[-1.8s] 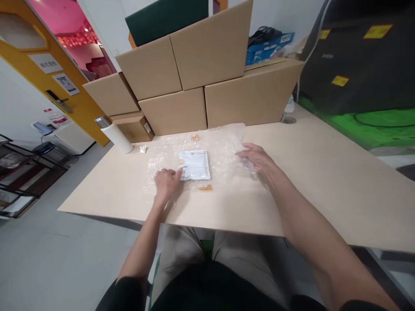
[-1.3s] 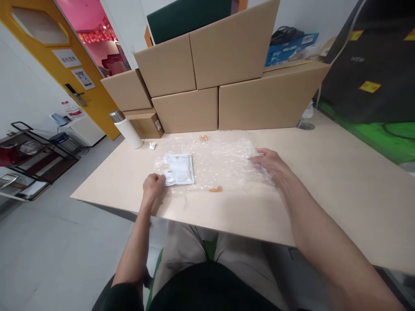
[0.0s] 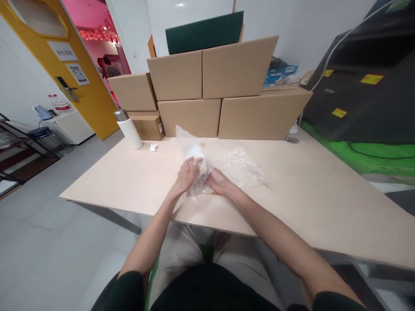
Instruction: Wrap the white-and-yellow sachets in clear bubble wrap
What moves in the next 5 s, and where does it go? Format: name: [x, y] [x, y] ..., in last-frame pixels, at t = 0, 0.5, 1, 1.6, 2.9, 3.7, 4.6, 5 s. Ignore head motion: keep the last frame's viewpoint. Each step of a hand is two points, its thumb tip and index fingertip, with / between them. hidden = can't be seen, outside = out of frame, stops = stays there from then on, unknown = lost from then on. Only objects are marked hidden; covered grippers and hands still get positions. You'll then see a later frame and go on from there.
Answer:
white-and-yellow sachet: [198, 163] [204, 169] [223, 170] [234, 162] [222, 172] [227, 179] [224, 175] [223, 174]
clear bubble wrap sheet: [214, 164] [221, 167] [234, 166] [236, 161] [224, 177] [229, 183] [225, 179] [225, 180]
left hand: [195, 161]/[201, 161] [207, 176]/[205, 169] [217, 160]/[216, 155] [247, 181]/[246, 169] [215, 163]/[214, 159] [216, 166]/[218, 161] [213, 161]/[216, 159] [212, 160]/[216, 159]
right hand: [201, 161]/[197, 169] [208, 168]/[206, 172] [226, 157]/[217, 167] [247, 160]/[246, 164] [230, 158]/[230, 157] [231, 161]/[228, 162] [232, 157]/[231, 155] [230, 160]/[237, 164]

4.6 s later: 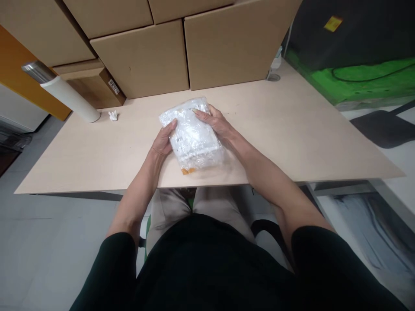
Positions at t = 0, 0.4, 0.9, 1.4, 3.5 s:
white-and-yellow sachet: [192, 134] [191, 134] [192, 132] [192, 133] [167, 135]
clear bubble wrap sheet: [194, 138] [194, 139] [194, 137] [195, 139] [179, 125]
left hand: [176, 120]/[181, 118] [176, 119]/[183, 118] [184, 131]/[180, 119] [188, 133]/[184, 120] [162, 149]/[135, 141]
right hand: [195, 110]/[197, 108] [195, 114]/[205, 119] [194, 117]/[201, 117] [192, 123]/[193, 113] [216, 108]/[229, 86]

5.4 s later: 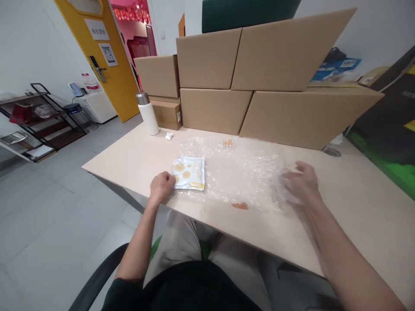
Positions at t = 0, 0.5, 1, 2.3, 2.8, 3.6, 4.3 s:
white-and-yellow sachet: [189, 173] [186, 173] [215, 173] [267, 177] [264, 169] [257, 194] [238, 169]
clear bubble wrap sheet: [230, 173] [234, 174] [232, 173] [272, 171] [267, 167] [261, 199] [239, 174]
left hand: [173, 177]/[171, 183] [172, 177]/[169, 179] [214, 161]/[215, 172] [267, 172]/[268, 166] [276, 191]/[283, 176] [250, 156]/[251, 151] unknown

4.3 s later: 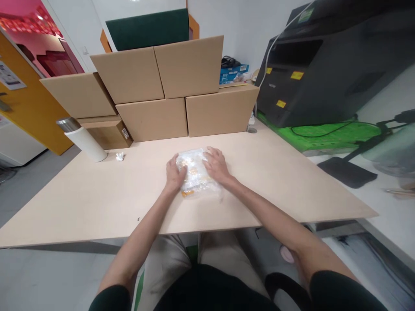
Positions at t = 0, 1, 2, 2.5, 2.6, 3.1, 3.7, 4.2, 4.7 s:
white-and-yellow sachet: [195, 169] [193, 171] [193, 171] [197, 168] [195, 168] [195, 164] [165, 169] [172, 170] [172, 170]
clear bubble wrap sheet: [198, 174] [196, 175] [196, 175] [199, 172] [197, 172] [202, 167] [184, 163] [188, 165] [193, 163]
right hand: [203, 162]/[202, 154] [196, 178]/[194, 154] [202, 188]/[197, 159] [212, 153]/[212, 154] [211, 155]/[211, 156] [215, 152]/[218, 150] [217, 144]/[211, 147] [212, 151]/[210, 154] [208, 159]/[212, 158]

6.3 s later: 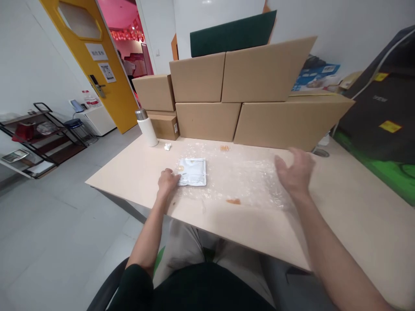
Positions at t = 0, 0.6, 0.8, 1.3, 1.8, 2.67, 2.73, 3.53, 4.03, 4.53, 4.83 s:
white-and-yellow sachet: [192, 172] [195, 166] [210, 171] [223, 168] [229, 167] [257, 169] [257, 168] [241, 177] [237, 176] stops
clear bubble wrap sheet: [227, 175] [226, 172] [232, 173] [238, 170] [238, 168] [255, 166] [256, 166] [240, 185] stops
left hand: [178, 174]/[172, 173] [187, 161]/[187, 165] [206, 152]/[212, 160] [234, 177]/[233, 178] [218, 156]/[215, 156] [265, 189]/[265, 177] [265, 190]/[264, 177] [230, 166]/[220, 158] [228, 177]/[225, 163] [224, 195]/[226, 164] [226, 194]/[226, 163]
right hand: [273, 158]/[281, 150] [199, 172]/[193, 175] [222, 164]/[208, 170] [241, 168]/[239, 166] [239, 162]/[230, 165] [261, 161]/[264, 164] [259, 162]/[262, 165] [252, 165]/[254, 166] [237, 181]/[240, 164] [242, 199]/[244, 167] [241, 196]/[244, 167]

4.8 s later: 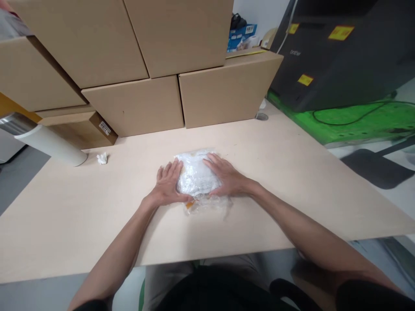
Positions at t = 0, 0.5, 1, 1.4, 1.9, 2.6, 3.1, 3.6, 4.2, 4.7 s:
white-and-yellow sachet: [197, 175] [200, 173] [196, 172] [181, 180] [169, 188] [169, 188] [169, 188] [169, 188] [165, 195] [129, 210]
clear bubble wrap sheet: [201, 181] [202, 173] [194, 170] [192, 167] [189, 165] [191, 163] [191, 167] [183, 174] stops
left hand: [191, 199]/[183, 162] [210, 202]/[200, 173] [210, 192]/[214, 190] [166, 184]/[172, 177] [138, 213]/[118, 207] [164, 210]/[160, 197] [133, 210]/[133, 206] [124, 221]/[124, 212] [148, 199]/[152, 204] [113, 219]/[118, 221]
right hand: [207, 196]/[202, 161] [221, 160]/[221, 154] [217, 168]/[215, 164] [210, 175]/[211, 160] [224, 169]/[227, 168] [225, 169]/[229, 168] [226, 168]/[231, 167] [237, 158]/[237, 154] [213, 177]/[211, 178] [200, 182]/[196, 180]

